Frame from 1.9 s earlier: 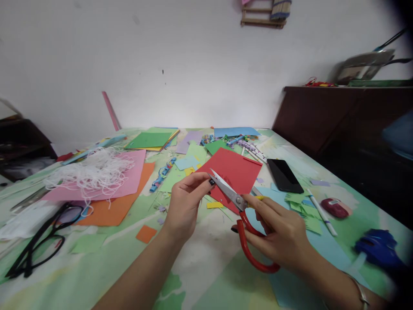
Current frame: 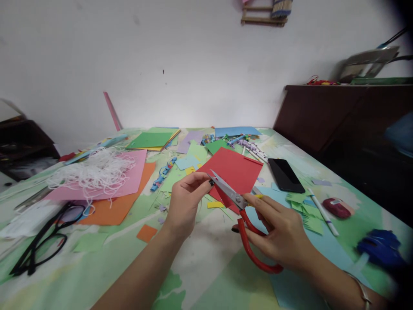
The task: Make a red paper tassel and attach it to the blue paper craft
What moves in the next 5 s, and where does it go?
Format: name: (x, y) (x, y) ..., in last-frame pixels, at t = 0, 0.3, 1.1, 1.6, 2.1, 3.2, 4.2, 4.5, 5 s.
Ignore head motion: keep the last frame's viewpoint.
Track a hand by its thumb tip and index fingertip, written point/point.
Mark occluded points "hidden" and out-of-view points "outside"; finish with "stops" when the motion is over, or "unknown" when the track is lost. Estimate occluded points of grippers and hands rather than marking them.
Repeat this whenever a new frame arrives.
fringed red paper strip: (223, 195) (223, 196) (224, 196) (223, 196) (224, 196) (225, 196) (227, 191) (227, 183) (226, 186)

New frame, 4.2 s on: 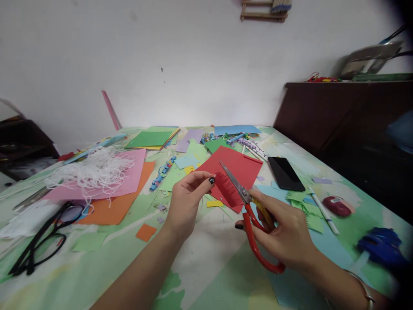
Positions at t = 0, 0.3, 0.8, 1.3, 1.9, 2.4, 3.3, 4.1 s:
scissors with red and yellow handles: (250, 211) (247, 218) (245, 216) (245, 215) (246, 213) (244, 225) (247, 246) (247, 246)
fringed red paper strip: (226, 189) (226, 181) (225, 185) (225, 185) (226, 183) (197, 174) (238, 242) (235, 233)
left hand: (215, 178)/(214, 177) (212, 175)/(209, 175) (213, 176)/(211, 176) (215, 179)/(213, 178) (215, 179)/(213, 179) (189, 165)/(187, 165) (248, 219)/(245, 218) (242, 214)/(242, 214)
right hand: (242, 218)/(245, 194) (242, 224)/(241, 199) (239, 224)/(240, 198) (240, 220)/(240, 198) (238, 221)/(241, 200) (245, 228)/(242, 224) (243, 218)/(249, 220) (251, 208)/(252, 211)

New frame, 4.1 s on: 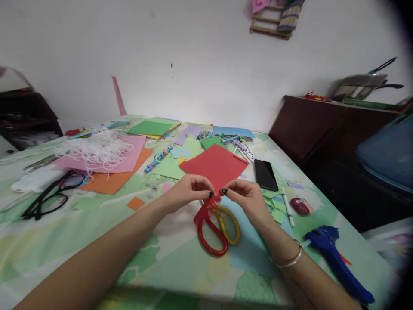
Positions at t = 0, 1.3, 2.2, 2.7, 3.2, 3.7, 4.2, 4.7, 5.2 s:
fringed red paper strip: (206, 208) (201, 194) (215, 206) (214, 208) (209, 197) (207, 193) (207, 197) (209, 200) (209, 201)
short white string: hidden hidden hidden (210, 199) (211, 190) (211, 189) (207, 194) (209, 198) (209, 198)
left hand: (215, 194)/(215, 195) (207, 183)/(206, 182) (218, 198)/(215, 193) (218, 204)/(216, 195) (216, 196)/(213, 187) (214, 193)/(213, 188) (213, 196)/(215, 194) stops
right hand: (222, 191)/(224, 194) (231, 187)/(233, 176) (219, 202)/(220, 201) (218, 205)/(219, 206) (216, 200)/(219, 197) (218, 193)/(219, 194) (221, 196)/(219, 197) stops

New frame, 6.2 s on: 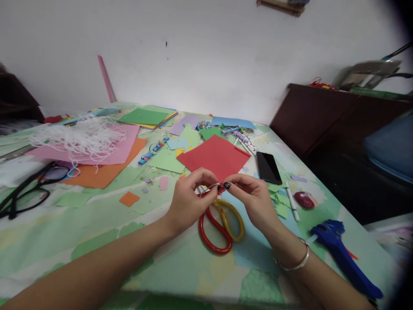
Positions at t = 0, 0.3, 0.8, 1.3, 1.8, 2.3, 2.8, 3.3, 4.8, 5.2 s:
short white string: (211, 187) (211, 188) (204, 191) (205, 191) (210, 199) (214, 197) hidden hidden (212, 190) (214, 193)

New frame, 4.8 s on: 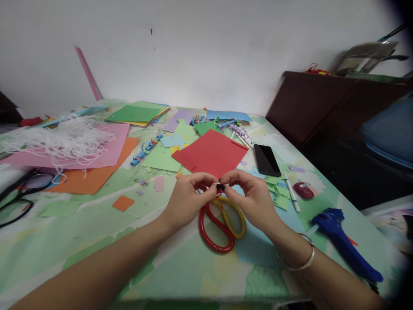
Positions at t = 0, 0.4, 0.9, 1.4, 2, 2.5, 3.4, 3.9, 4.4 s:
fringed red paper strip: (217, 187) (216, 194) (209, 200) (214, 194) (216, 200) (219, 200) (222, 199) stops
short white string: (210, 188) (213, 191) (216, 196) (211, 201) (212, 204) (215, 205) (213, 204) (211, 201) (209, 192)
right hand: (226, 186)/(222, 185) (227, 186)/(223, 189) (226, 188)/(221, 192) (223, 192)/(219, 184) (223, 190)/(222, 190) (224, 190)/(219, 190) (224, 191)/(220, 193) (224, 192)/(221, 195) (223, 191)/(219, 192)

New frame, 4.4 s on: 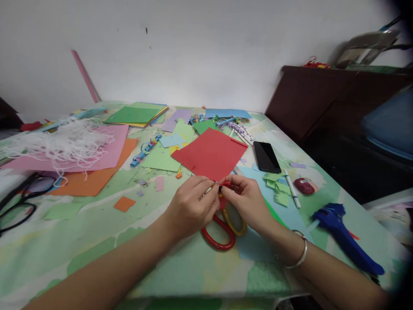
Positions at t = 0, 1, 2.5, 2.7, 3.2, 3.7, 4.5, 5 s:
fringed red paper strip: (223, 195) (218, 196) (216, 198) (216, 199) (216, 197) (217, 194) (230, 186) (226, 190)
short white string: (208, 190) (214, 200) (212, 203) (213, 204) (212, 203) (206, 205) (207, 192) (206, 203)
left hand: (217, 193)/(222, 193) (216, 190)/(221, 187) (210, 185)/(217, 185) (212, 185)/(219, 185) (212, 186)/(218, 186) (210, 184)/(215, 186) (211, 177)/(211, 175) (216, 186)/(215, 183)
right hand: (223, 189)/(219, 190) (218, 186)/(215, 187) (219, 186)/(215, 188) (219, 187)/(214, 188) (220, 188)/(214, 189) (222, 184)/(214, 186) (238, 172)/(230, 173) (228, 186)/(223, 182)

